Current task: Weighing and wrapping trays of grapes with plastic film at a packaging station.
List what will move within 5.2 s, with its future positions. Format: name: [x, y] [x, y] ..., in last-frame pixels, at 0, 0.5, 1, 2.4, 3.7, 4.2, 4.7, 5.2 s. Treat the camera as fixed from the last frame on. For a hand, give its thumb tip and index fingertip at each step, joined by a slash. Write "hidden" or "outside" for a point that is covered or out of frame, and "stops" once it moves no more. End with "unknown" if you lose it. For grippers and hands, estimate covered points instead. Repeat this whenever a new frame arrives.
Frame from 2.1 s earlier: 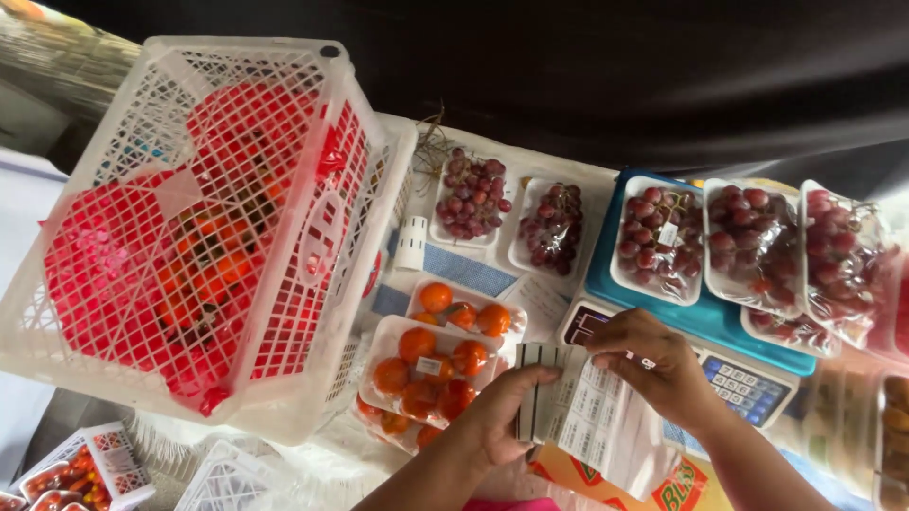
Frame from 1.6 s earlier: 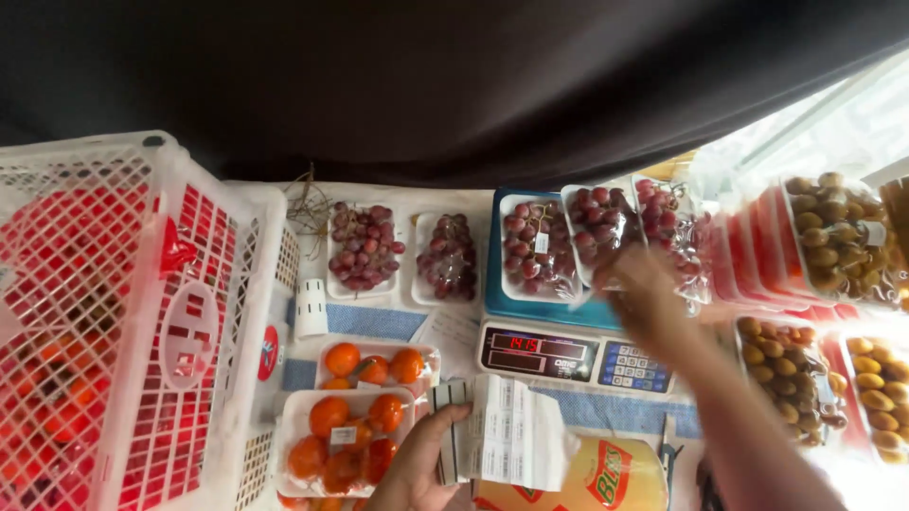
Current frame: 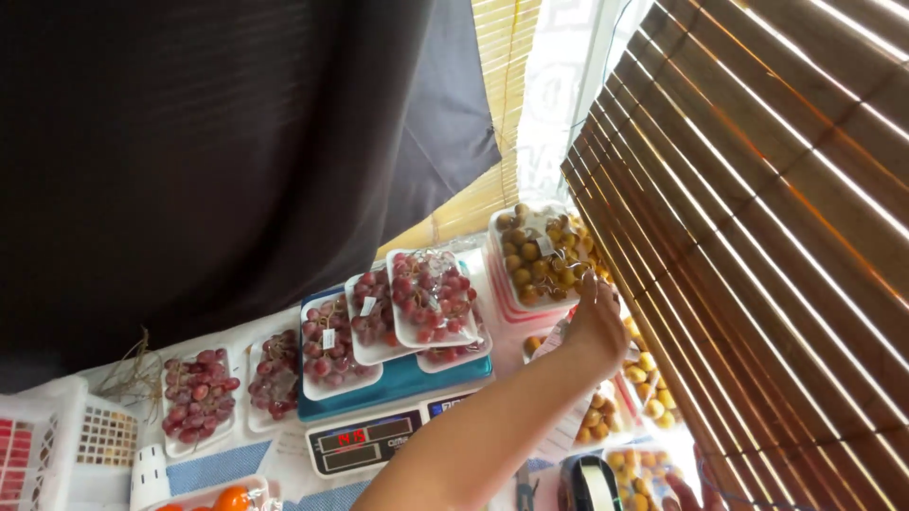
strip of white barcode labels: [565, 405] [581, 403] [584, 396] [617, 399] outside outside outside outside
left hand: [605, 341]/[609, 334] [619, 321]/[613, 319] [616, 339]/[614, 311] [574, 361]/[566, 357] [365, 493]/[386, 497] outside/[349, 508] [346, 504]/[365, 500] [342, 494]/[351, 494]

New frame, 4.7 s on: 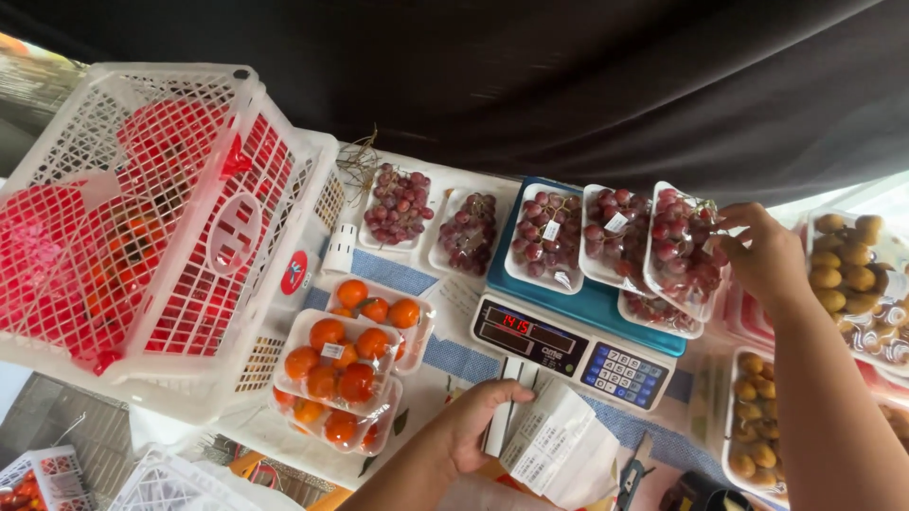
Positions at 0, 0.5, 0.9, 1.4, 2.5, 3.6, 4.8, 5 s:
strip of white barcode labels: [547, 433] [555, 423] [524, 406] [413, 390] [382, 373] [439, 428] [346, 418] [372, 408]
wrapped tray of red grapes: [686, 248] [686, 248] [686, 248] [686, 248] [686, 248] [685, 246] [408, 264] [418, 261]
left hand: [530, 396]/[543, 401] [533, 387]/[539, 391] [512, 370]/[532, 381] [388, 369]/[399, 372] [361, 361]/[370, 364] [420, 402]/[429, 401] [332, 398]/[351, 395] [349, 384]/[368, 388]
right hand: [724, 239]/[724, 217] [699, 279]/[689, 276] [552, 410]/[541, 395] [483, 236]/[480, 245] [471, 224]/[483, 197] [693, 243]/[696, 260] [411, 280]/[413, 228] [388, 292]/[381, 274]

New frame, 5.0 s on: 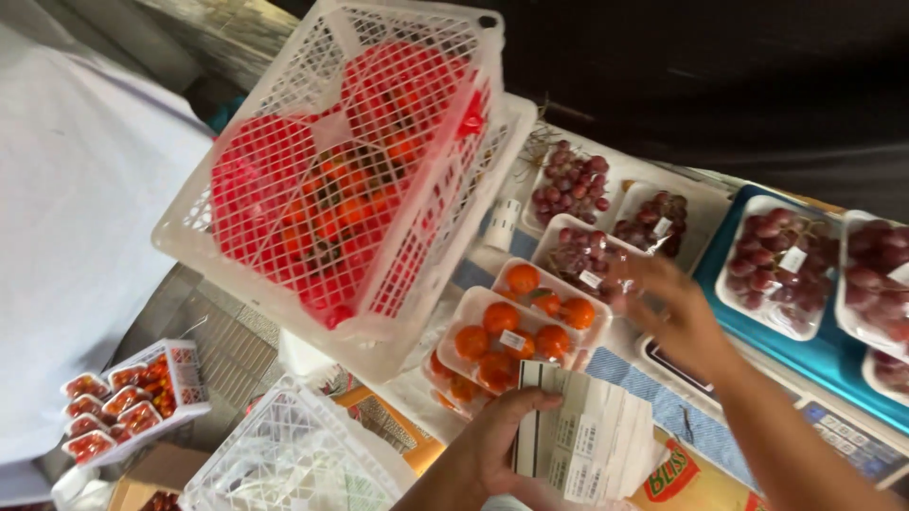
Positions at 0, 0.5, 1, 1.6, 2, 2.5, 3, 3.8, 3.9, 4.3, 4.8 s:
strip of white barcode labels: [579, 431] [684, 465] [692, 461] [689, 460] [719, 471] [536, 189] [502, 240] stops
tray of red grapes: [570, 186] [570, 186] [570, 186] [570, 186] [570, 186] [570, 186] [582, 181] [612, 151] [615, 150] [619, 153] [779, 365]
left hand: [559, 399]/[572, 405] [681, 430]/[690, 434] [687, 411]/[679, 418] [677, 437]/[688, 428] [673, 459]/[700, 439] [578, 186]/[558, 193] [555, 192]/[542, 186] [572, 162]/[568, 154] [573, 163]/[569, 154] [575, 163]/[569, 145] [670, 337]/[679, 318]
right hand: [615, 305]/[606, 281] [736, 476]/[724, 468] outside outside unknown

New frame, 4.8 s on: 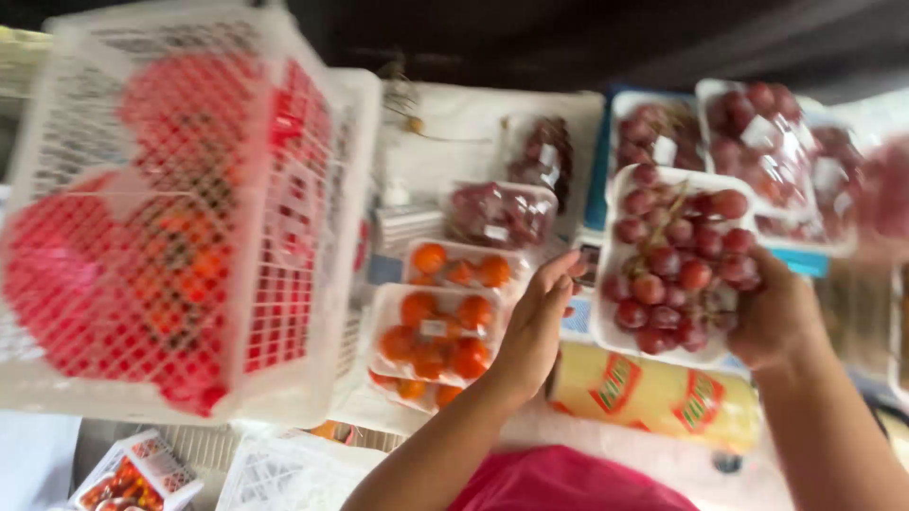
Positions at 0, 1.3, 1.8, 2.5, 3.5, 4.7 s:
tray of red grapes: [676, 265] outside [896, 409] [665, 353] [649, 418] [662, 432]
yellow roll of plastic film: [653, 395] [648, 433] [655, 440] [687, 468] stops
left hand: [564, 283]/[575, 256] [717, 484]/[696, 416] [713, 462]/[688, 421] outside [705, 334]/[696, 330] [696, 329]/[688, 327]
right hand: [740, 242]/[694, 238] outside outside/[887, 360] [710, 330]/[668, 331] [679, 408]/[666, 381] [762, 356]/[755, 366]

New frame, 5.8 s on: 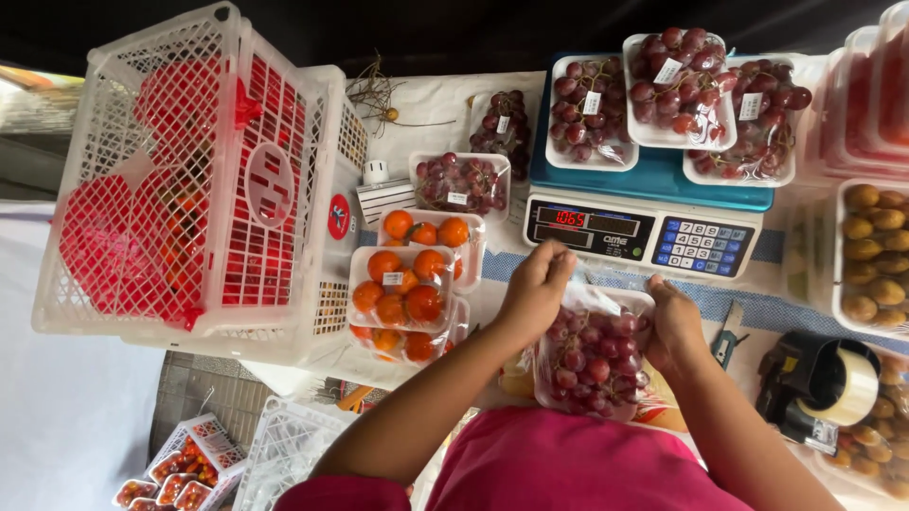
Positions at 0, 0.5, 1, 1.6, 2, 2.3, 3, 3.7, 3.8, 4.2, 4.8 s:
tray of red grapes: [594, 355] [595, 357] [599, 358] [600, 339] [614, 336] [624, 425] [633, 477] [601, 474] [600, 473] [610, 482] [607, 465]
utility knife: [727, 338] [727, 338] [727, 338] [727, 338] [727, 338] [727, 338] [727, 338] [727, 338] [716, 356] [760, 385] [773, 429]
left hand: [569, 259]/[574, 263] [571, 285]/[569, 293] [583, 287]/[600, 295] [559, 252]/[599, 290] [569, 242]/[614, 276] [582, 303]/[630, 358] [477, 411]/[545, 447] [584, 372]/[603, 370] [584, 371]/[601, 368] [598, 376]/[614, 378] [588, 363]/[591, 383]
right hand: [656, 283]/[648, 282] [646, 313]/[650, 305] [643, 323]/[626, 314] [726, 376]/[712, 402] [713, 401]/[610, 367] [765, 374]/[627, 351] [650, 384]/[622, 399] [722, 368]/[745, 360] [703, 368]/[735, 347] [757, 395]/[745, 368] [796, 434]/[795, 437]

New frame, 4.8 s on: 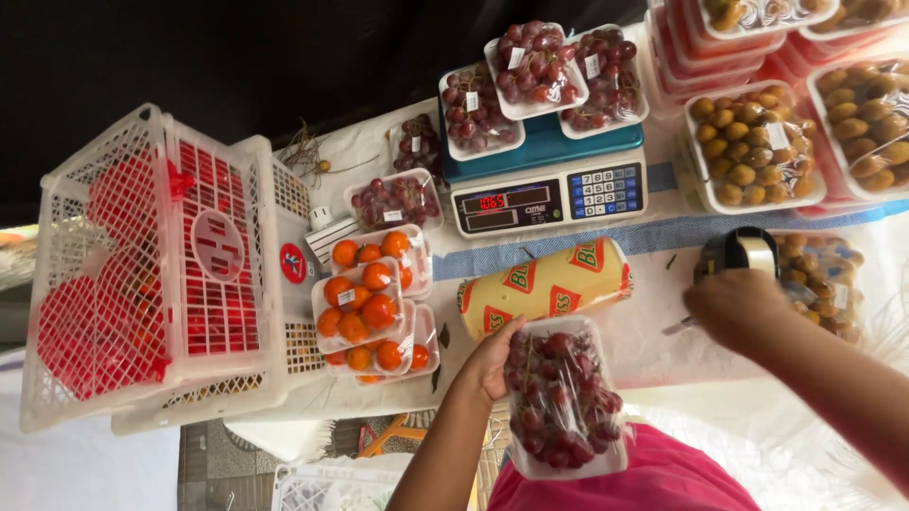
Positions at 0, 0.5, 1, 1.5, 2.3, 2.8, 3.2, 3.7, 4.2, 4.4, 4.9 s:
tray of red grapes: [561, 397] [544, 403] [528, 377] [553, 380] [539, 324] [548, 332] [545, 339] [554, 339] [531, 335] [520, 331] [526, 353]
utility knife: [692, 321] [680, 300] [671, 283] [643, 285] stops
left hand: [528, 317]/[535, 334] [526, 328]/[545, 339] [459, 292]/[490, 296] [506, 293]/[525, 298] [483, 247]/[518, 245] [495, 252]/[528, 255] [490, 262]/[519, 259] [503, 256]/[550, 247] [471, 261]/[496, 274] [447, 282]/[472, 274] [453, 291]/[497, 287]
right hand: [711, 319]/[712, 321] [567, 375]/[568, 375] [667, 301]/[672, 288] [576, 303]/[574, 314] [617, 266]/[620, 282] [621, 236]/[625, 254] [626, 243]/[628, 250] [575, 272]/[571, 277] [585, 282]/[565, 298] [597, 326]/[584, 344] [583, 335]/[592, 351]

